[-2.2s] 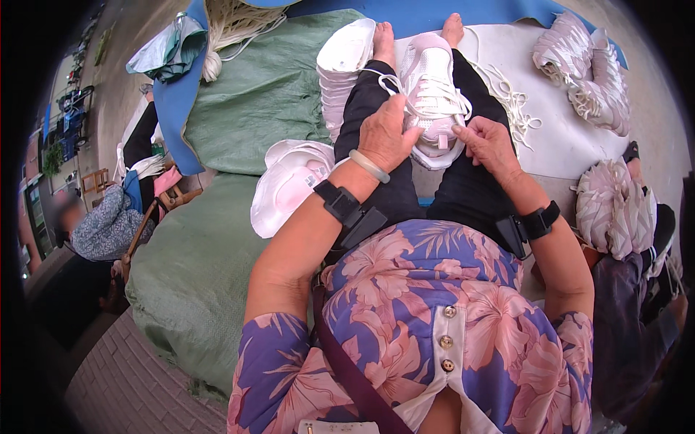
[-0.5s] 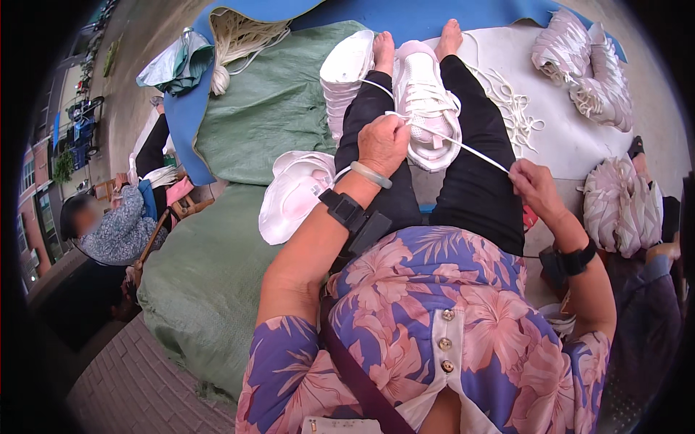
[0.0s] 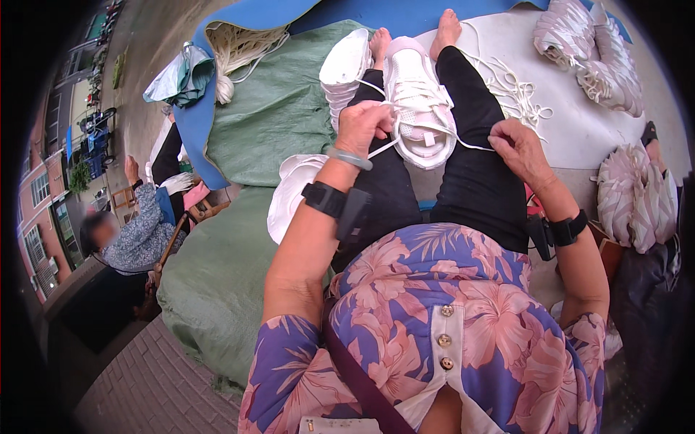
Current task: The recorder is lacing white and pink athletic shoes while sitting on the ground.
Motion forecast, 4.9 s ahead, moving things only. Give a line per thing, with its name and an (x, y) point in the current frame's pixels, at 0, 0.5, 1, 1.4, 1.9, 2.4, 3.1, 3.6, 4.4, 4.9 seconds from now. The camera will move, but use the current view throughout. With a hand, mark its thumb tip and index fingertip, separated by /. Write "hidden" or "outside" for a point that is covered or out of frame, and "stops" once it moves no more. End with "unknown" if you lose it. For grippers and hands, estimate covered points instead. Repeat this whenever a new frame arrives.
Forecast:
white and pink shoe upper: (418, 104) (405, 93) (407, 91) (416, 94) (417, 103) (421, 106) (407, 120) stops
white shoelace: (421, 109) (409, 96) (406, 100) (411, 101) (409, 113) (415, 109) (418, 114) (404, 118) (352, 144) (352, 144)
white and pink shoe upper: (295, 193) (295, 193) (295, 193) (295, 193) (295, 193) (295, 193) (304, 195) (306, 194) (272, 122) (344, 75)
left hand: (383, 106)/(387, 113) (414, 116)/(411, 113) (420, 120)/(421, 119) (408, 123)/(404, 127) (342, 161)/(341, 162) (303, 172)/(305, 170) (267, 223)/(270, 235) (298, 219)/(301, 233) (269, 116)/(256, 106) (360, 155)/(360, 134)
right hand: (494, 140)/(496, 138) (434, 129)/(434, 112) (430, 124)/(436, 117) (434, 128)/(441, 118) (436, 103)/(439, 103) (440, 93)/(436, 87) (472, 143)/(471, 129) (476, 114)/(468, 101) (337, 178)/(333, 154) (363, 92)/(368, 79)

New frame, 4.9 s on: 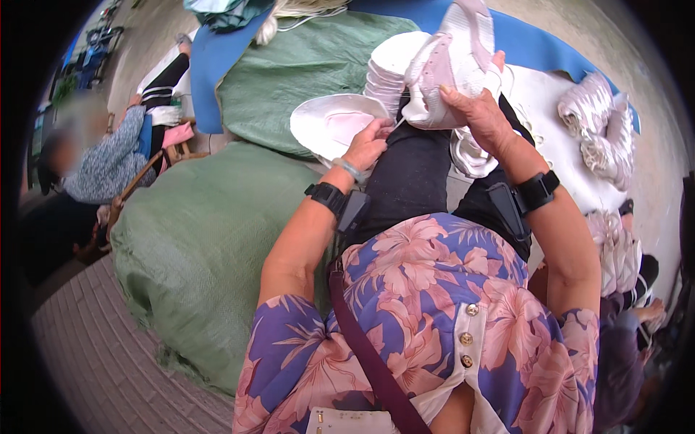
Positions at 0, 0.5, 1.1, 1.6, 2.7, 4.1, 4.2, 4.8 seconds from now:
white and pink shoe upper: (451, 67) (471, 99) (481, 129) (466, 132) (472, 139) (457, 118) (456, 118) (455, 153)
left hand: (384, 144)/(390, 125) (391, 158)/(372, 163) (435, 158)/(427, 130) (428, 66)/(434, 65) (434, 161)/(419, 154) (432, 125)/(423, 126) (430, 128)/(422, 128) (417, 167)/(419, 140)
right hand: (444, 88)/(438, 79) (476, 120)/(463, 100) (504, 160)/(486, 136) (473, 169)/(459, 145) (500, 185)/(486, 161) (473, 148)/(482, 145) (471, 152)/(482, 149) (518, 179)/(516, 179)

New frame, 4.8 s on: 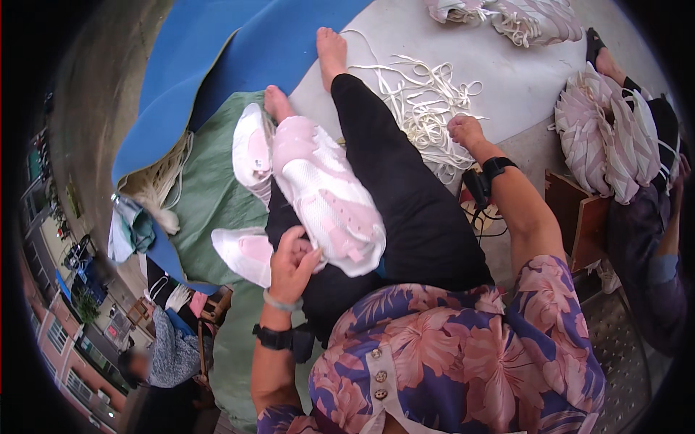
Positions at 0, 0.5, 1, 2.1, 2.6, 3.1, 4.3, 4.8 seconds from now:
white and pink shoe upper: (335, 215) (335, 244) (342, 213) (334, 175) (334, 175) (334, 175) (344, 178) (344, 179)
white shoelace: hidden (423, 141) (413, 156) (346, 175) (411, 141) (357, 172) (330, 156) (327, 157)
left hand: (317, 252)/(305, 229) (319, 291)/(303, 260) (329, 226)/(314, 183) (309, 219)/(309, 220) (322, 203)/(321, 200) (355, 190)/(351, 188) (327, 161)/(316, 157) (327, 166)/(316, 160)
right hand: (449, 128)/(448, 129) (405, 123)/(405, 121) (399, 197)/(401, 190) (394, 143)/(398, 142) (515, 85)/(520, 95) (362, 170)/(358, 162) (341, 152)/(345, 149) (337, 152)/(341, 148)

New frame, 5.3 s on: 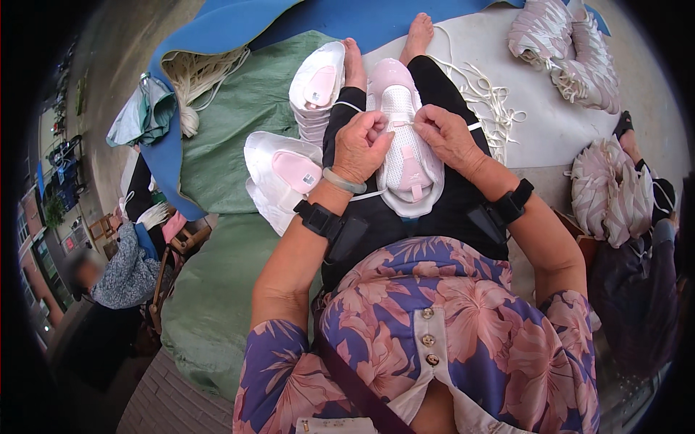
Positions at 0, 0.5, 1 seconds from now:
left hand: (390, 136)/(385, 122) (392, 134)/(389, 119) (393, 120)/(385, 118)
right hand: (417, 129)/(420, 124) (408, 126)/(405, 120) (401, 117)/(404, 115)

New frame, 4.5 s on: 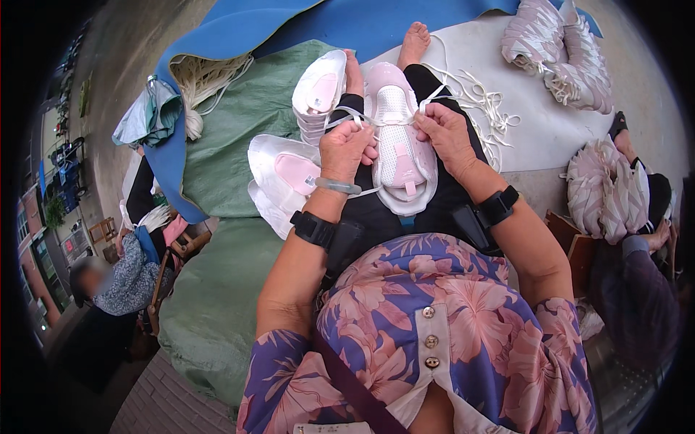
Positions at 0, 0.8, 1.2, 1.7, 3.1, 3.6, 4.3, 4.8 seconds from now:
left hand: (371, 128)/(373, 132) (367, 123)/(366, 131) (378, 120)/(373, 120) (391, 146)/(376, 119) (385, 139)/(380, 132) (384, 141)/(377, 133) (376, 134)/(377, 128) (377, 141)/(362, 126)
right hand: (416, 116)/(416, 122) (413, 125)/(416, 118) (413, 134)/(427, 129) (400, 134)/(397, 131) (393, 135)/(398, 135) (388, 133)/(395, 131) (387, 133)/(389, 132) (550, 200)/(551, 202)

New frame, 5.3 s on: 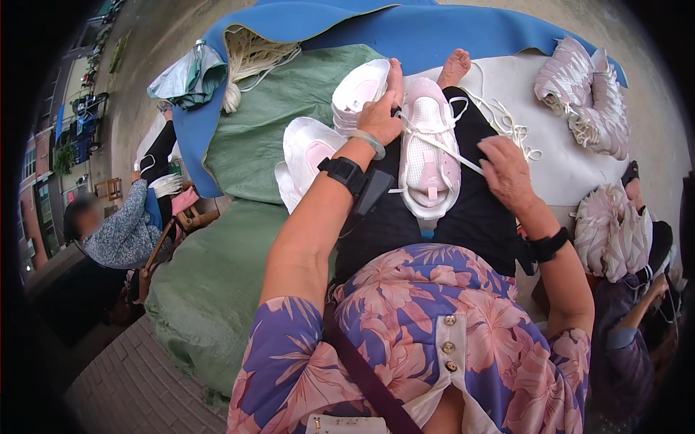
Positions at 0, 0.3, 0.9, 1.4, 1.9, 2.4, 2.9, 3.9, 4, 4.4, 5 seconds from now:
left hand: (395, 117)/(392, 96) (405, 116)/(410, 106) (401, 131)/(407, 125) (363, 98)/(366, 92) (369, 106)/(373, 99) (384, 133)/(385, 131) (386, 132)/(381, 132) (386, 120)/(373, 127) (389, 117)/(376, 122) (400, 136)/(397, 129) (414, 139)/(406, 129)
right hand: (487, 162)/(485, 145) (463, 164)/(455, 142) (445, 159)/(448, 154) (446, 156)/(456, 162) (488, 183)/(493, 184) (505, 193)/(506, 194) (501, 193)/(503, 194) (499, 196)/(501, 197) (505, 203)/(507, 203) (542, 241)/(544, 241) (561, 248)/(561, 256)

